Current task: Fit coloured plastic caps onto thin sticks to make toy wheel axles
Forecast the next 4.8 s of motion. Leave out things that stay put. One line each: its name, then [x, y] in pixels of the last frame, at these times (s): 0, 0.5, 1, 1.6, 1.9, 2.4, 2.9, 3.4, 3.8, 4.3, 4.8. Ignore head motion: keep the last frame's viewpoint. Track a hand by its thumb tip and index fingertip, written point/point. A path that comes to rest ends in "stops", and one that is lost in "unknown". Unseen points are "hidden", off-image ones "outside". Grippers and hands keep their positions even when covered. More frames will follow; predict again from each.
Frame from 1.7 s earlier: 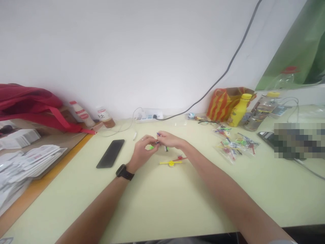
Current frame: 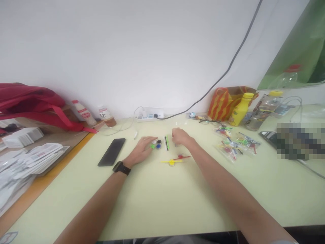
blue plastic stick: [174, 140] [173, 142] [167, 142] [166, 146] [168, 149] stops
yellow plastic stick: [172, 162] [172, 162] [172, 162] [164, 158] [166, 164] [160, 156] [154, 135] [155, 135] [158, 131] [172, 137] [177, 144]
yellow round cap: [172, 163] [172, 163] [172, 163] [164, 158] [166, 164] [160, 156] [152, 137] [153, 137] [154, 146] [155, 157] [153, 152]
green plastic stick: [167, 143] [167, 143] [167, 143] [165, 147] stops
left hand: [151, 148]/[159, 138] [158, 150]/[161, 138] [170, 164]/[170, 157] [164, 162]/[164, 159] [166, 167]/[167, 164] [161, 159]/[162, 154] [153, 140]/[151, 138] [154, 139]/[153, 137] [156, 140]/[155, 138] [158, 159]/[157, 156] [155, 154]/[155, 148]
right hand: [175, 142]/[172, 138] [177, 142]/[174, 140] [168, 142]/[167, 141] [166, 144]/[164, 145] [168, 148]/[168, 147] [182, 157]/[179, 153] [153, 137]/[152, 137] [155, 139]/[153, 133] [157, 136]/[156, 136] [177, 145]/[172, 139] [179, 148]/[178, 147]

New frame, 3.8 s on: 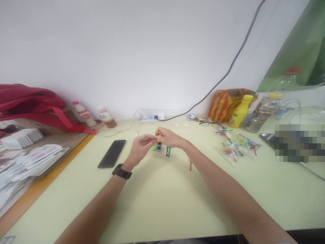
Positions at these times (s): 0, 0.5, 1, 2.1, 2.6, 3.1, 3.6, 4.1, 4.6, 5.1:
yellow plastic stick: [158, 133] [173, 139] [178, 146] [172, 149] stops
yellow round cap: [155, 147] [155, 158] [153, 153] stops
red plastic stick: [191, 165] [191, 165] [191, 165] [197, 162] [197, 162] [162, 141] [162, 153] [166, 146] [180, 148] [177, 150]
red round cap: [181, 158] [181, 158] [181, 158] [197, 158] [199, 159] [164, 142] [163, 151] [163, 154] [161, 158] [158, 154]
left hand: [157, 142]/[156, 140] [158, 160]/[158, 158] [156, 156]/[155, 149] [160, 153]/[162, 143] [158, 147]/[160, 139] [164, 149]/[163, 140] [164, 153]/[166, 149] [164, 154]/[164, 155] [163, 162]/[160, 164] [160, 154]/[162, 145]
right hand: [158, 138]/[157, 138] [177, 146]/[172, 141] [180, 150]/[179, 148] [196, 162]/[191, 156] [201, 162]/[198, 158] [159, 146]/[165, 143] [164, 152]/[163, 149] [172, 146]/[166, 147] [183, 144]/[181, 145] [179, 148]/[178, 150]

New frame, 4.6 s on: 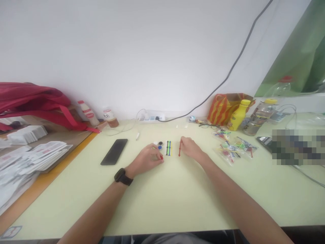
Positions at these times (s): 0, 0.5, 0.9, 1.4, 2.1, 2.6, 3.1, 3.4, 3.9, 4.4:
blue plastic stick: [170, 148] [170, 148] [170, 148] [167, 148] [164, 148] stops
yellow plastic stick: [172, 148] [172, 148] [172, 148] [169, 150] hidden hidden [166, 152] [165, 153] [165, 153] hidden
red plastic stick: [180, 148] [178, 149] [174, 150] [170, 151] hidden hidden hidden [166, 153] [166, 153] hidden
red round cap: [161, 157] [159, 154] [160, 153] hidden hidden hidden [158, 152] [157, 151] [158, 152] hidden
left hand: [163, 161]/[160, 163] [160, 154]/[162, 145] [162, 154]/[166, 144] [162, 154]/[166, 144] [162, 152]/[164, 141] [161, 151]/[163, 142] [154, 146]/[156, 139] [157, 150]/[159, 141] stops
right hand: [182, 145]/[181, 146] [179, 149]/[178, 151] [175, 149]/[172, 151] [171, 150]/[167, 149] [166, 150]/[161, 148] [165, 152]/[160, 151] [168, 150]/[166, 153] [166, 150]/[160, 151] stops

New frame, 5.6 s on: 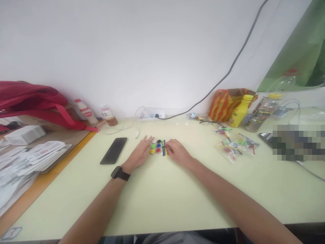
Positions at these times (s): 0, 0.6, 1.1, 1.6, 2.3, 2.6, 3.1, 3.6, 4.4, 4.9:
clear plastic bag: [229, 150] [229, 150] [225, 151] [200, 138] [209, 130] [214, 116] hidden hidden hidden hidden
yellow plastic stick: hidden hidden hidden hidden hidden [191, 144] [190, 144] [187, 140] [176, 134] [184, 140]
left hand: [151, 145]/[155, 138] [153, 152]/[154, 137] [149, 143]/[150, 133] [150, 141]/[154, 135] [157, 145]/[160, 138] [158, 146]/[161, 140] [161, 148]/[165, 143] [161, 146]/[165, 143] [177, 139]/[176, 137] [175, 143]/[174, 139]
right hand: [169, 148]/[164, 149] [173, 139]/[170, 139] [230, 143]/[233, 148] [202, 131]/[199, 130] [219, 115]/[214, 115] [226, 113]/[220, 112] [192, 141]/[192, 142] [191, 143]/[190, 142] [179, 138]/[179, 139] [198, 144]/[198, 142]

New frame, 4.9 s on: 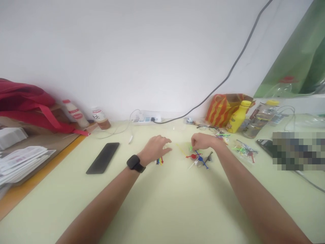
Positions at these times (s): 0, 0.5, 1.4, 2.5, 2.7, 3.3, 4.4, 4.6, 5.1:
green round cap: [191, 149] [177, 137] hidden [173, 152] [173, 152] [173, 152] hidden hidden [172, 150]
red plastic stick: [192, 157] [192, 157] [191, 156] [180, 134] [177, 134] [177, 137] hidden hidden hidden
red round cap: [193, 157] [193, 157] [192, 156] [178, 133] [175, 133] [176, 133] [173, 163] stops
left hand: [171, 150]/[171, 145] [179, 142]/[181, 134] [177, 150]/[177, 146] [178, 138]/[179, 130] [176, 139]/[179, 134] [176, 139]/[177, 138] [168, 150]/[167, 150] [166, 149]/[167, 151] [166, 151]/[169, 153]
right hand: [196, 151]/[196, 149] [180, 138]/[180, 137] [197, 159]/[194, 156] [178, 138]/[178, 140] [180, 137]/[177, 136] [176, 137]/[174, 135] [176, 151]/[176, 150] [177, 150]/[176, 148] [175, 160]/[179, 158]

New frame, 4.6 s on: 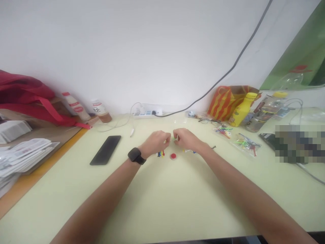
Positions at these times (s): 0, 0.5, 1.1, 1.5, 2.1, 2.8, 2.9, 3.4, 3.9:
red round cap: [173, 156] [173, 156] [169, 146] hidden hidden [168, 146] stops
white plastic stick: [191, 150] [191, 150] [191, 150] [191, 150] [191, 151] [180, 132] [179, 128] [175, 125] [186, 133]
white round cap: hidden hidden hidden hidden [194, 150] [182, 133] [179, 128] [174, 125] [179, 152]
left hand: [166, 142]/[167, 144] [166, 144]/[169, 146] [170, 142]/[171, 141] [174, 145]/[177, 142] [183, 156]/[185, 156] [178, 132]/[178, 130] [178, 130]/[178, 124] [178, 136]/[176, 138] [180, 154]/[182, 153]
right hand: [177, 143]/[176, 141] [176, 153]/[179, 151] [173, 145]/[178, 144] [189, 142]/[187, 140] [198, 151]/[195, 148] [184, 139]/[184, 140] [180, 132]/[180, 133] [177, 134]/[175, 133] [187, 130]/[185, 133]

